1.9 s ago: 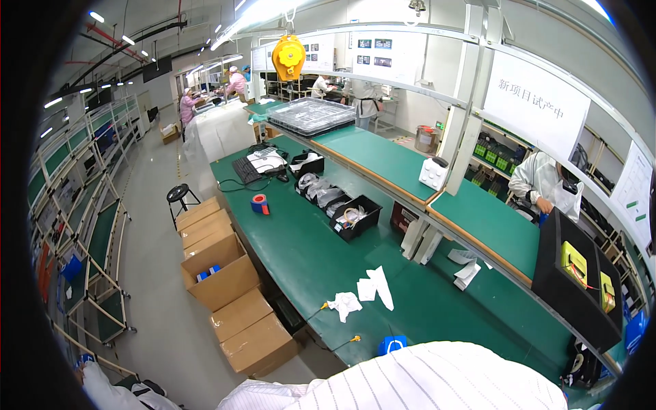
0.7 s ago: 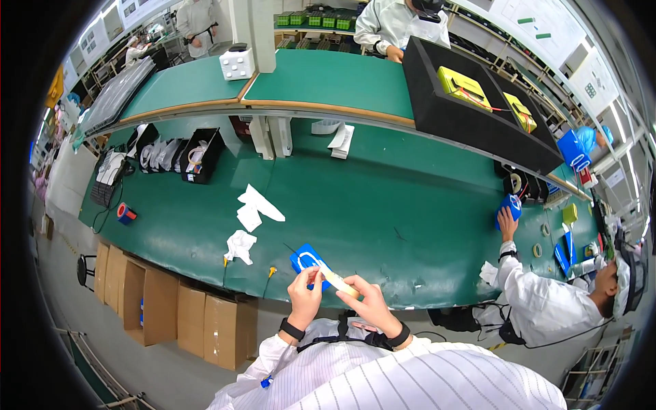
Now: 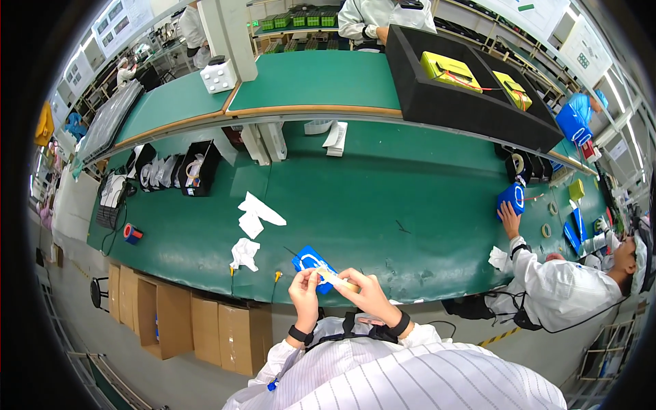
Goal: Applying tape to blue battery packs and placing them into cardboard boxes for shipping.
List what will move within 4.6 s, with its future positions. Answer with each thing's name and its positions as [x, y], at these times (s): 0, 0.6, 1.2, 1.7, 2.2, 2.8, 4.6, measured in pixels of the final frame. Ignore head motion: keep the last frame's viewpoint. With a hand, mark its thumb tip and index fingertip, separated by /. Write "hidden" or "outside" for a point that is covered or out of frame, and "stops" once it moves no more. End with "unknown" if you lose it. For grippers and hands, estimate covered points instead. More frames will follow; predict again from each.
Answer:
left hand: [314, 273]/[316, 271] [323, 277]/[324, 275] [327, 279]/[326, 279] [329, 279]/[328, 279] [321, 277]/[321, 279] [323, 277]/[325, 281] [315, 273]/[317, 269]
right hand: [336, 288]/[340, 280] [336, 284]/[335, 264] [334, 276]/[333, 273] [336, 275]/[335, 273] [332, 277]/[328, 267] [331, 279]/[329, 270] [333, 281]/[338, 280]

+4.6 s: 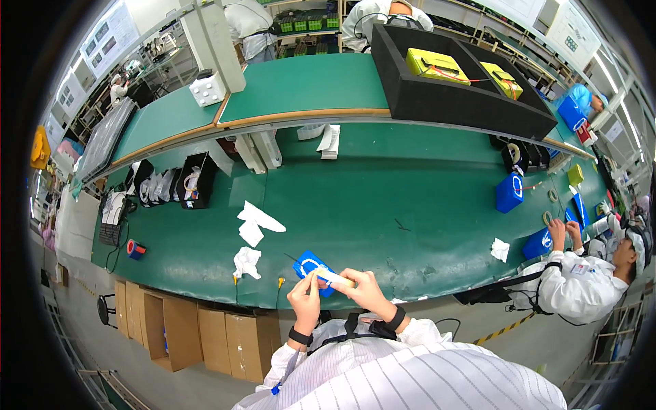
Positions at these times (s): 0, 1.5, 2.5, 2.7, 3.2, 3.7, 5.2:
roll of beige masking tape: [334, 278] [329, 272] [328, 278] [327, 277] [333, 275] [335, 287] [360, 257]
left hand: [315, 277]/[317, 273] [310, 283]/[306, 280] [314, 286]/[312, 288] [312, 285]/[311, 287] [315, 285]/[317, 287] [322, 289]/[320, 287] [307, 281]/[306, 274]
right hand: [334, 284]/[338, 282] [321, 289]/[321, 282] [322, 292]/[324, 285] [320, 294]/[323, 285] [326, 287]/[326, 282] [327, 287]/[328, 285] [351, 270]/[347, 266]

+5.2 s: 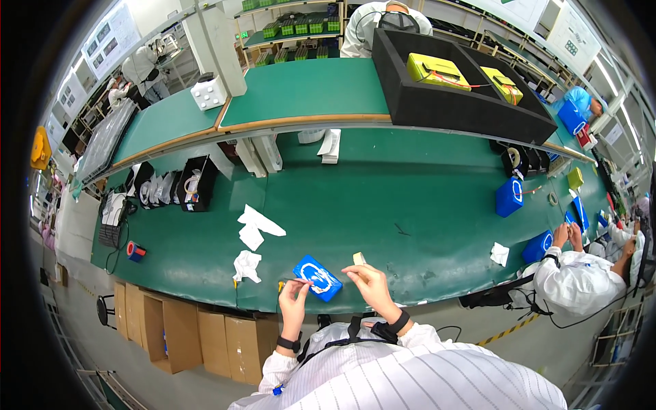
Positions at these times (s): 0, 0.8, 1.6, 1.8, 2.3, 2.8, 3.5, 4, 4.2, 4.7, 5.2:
roll of beige masking tape: [360, 262] [334, 254] [354, 256] [359, 256] [330, 278] [337, 267] [331, 273] [336, 274] [338, 276] [338, 277] [331, 279]
left hand: [307, 285]/[306, 279] [317, 284]/[319, 280] [309, 281]/[314, 273] [315, 281]/[319, 274] [327, 283]/[325, 282] [323, 281]/[321, 266] [324, 282]/[322, 279] [327, 283]/[325, 278] [326, 283]/[324, 280] [329, 284]/[326, 282] [320, 281]/[321, 283]
right hand: [351, 274]/[347, 271] [318, 279]/[321, 277] [383, 249]/[390, 231] [359, 269]/[359, 240] [333, 293]/[328, 268] [338, 271]/[339, 269] [332, 274]/[334, 272] [330, 274]/[334, 271] [330, 276]/[335, 272] [329, 276]/[335, 274] [327, 279]/[329, 275]

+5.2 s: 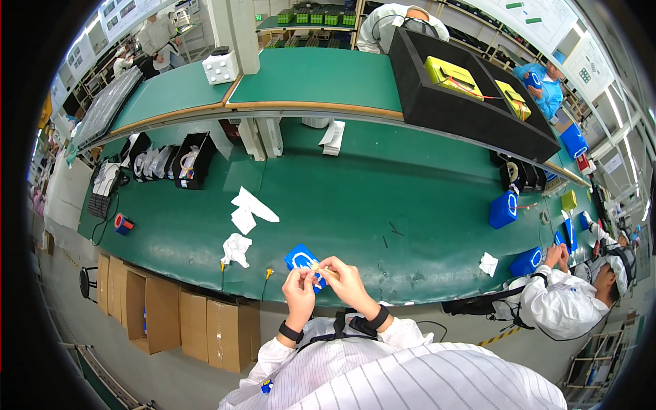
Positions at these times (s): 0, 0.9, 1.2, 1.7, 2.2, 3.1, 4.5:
right hand: [320, 271]/[322, 267] [321, 271]/[323, 268] [320, 273]/[319, 268] [326, 270]/[327, 268] [332, 262]/[327, 245] [327, 274]/[328, 271] [320, 277]/[324, 268]

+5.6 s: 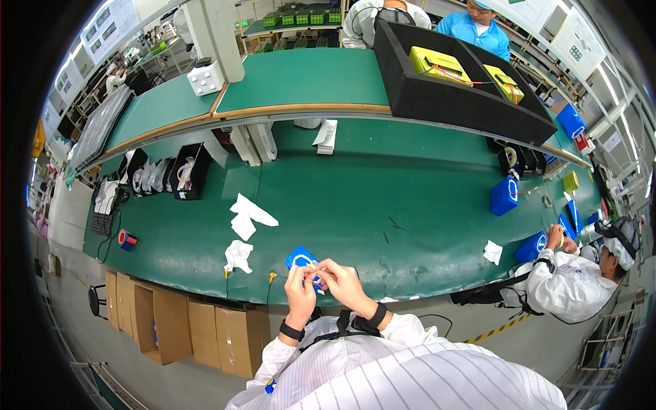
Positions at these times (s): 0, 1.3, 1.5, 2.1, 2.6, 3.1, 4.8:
right hand: [320, 273]/[318, 269] [325, 270]/[322, 254] [323, 273]/[325, 251] [323, 279]/[324, 269] [324, 280]/[330, 274] [327, 276]/[335, 273] [321, 275]/[322, 267]

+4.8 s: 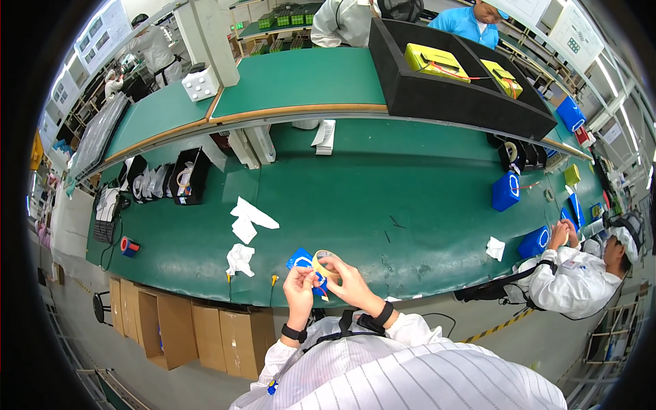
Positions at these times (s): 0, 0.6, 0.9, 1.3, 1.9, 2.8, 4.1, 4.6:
left hand: [312, 272]/[311, 271] [317, 274]/[317, 273] [317, 274]/[317, 276] [321, 277]/[322, 278] [328, 281]/[322, 278] [311, 272]/[309, 270] stops
right hand: [323, 277]/[323, 269] [327, 272]/[327, 267] [325, 275]/[323, 268] [328, 277]/[327, 273] [332, 276]/[333, 250] [333, 294]/[332, 280] [323, 275]/[320, 269] [325, 271]/[323, 267]

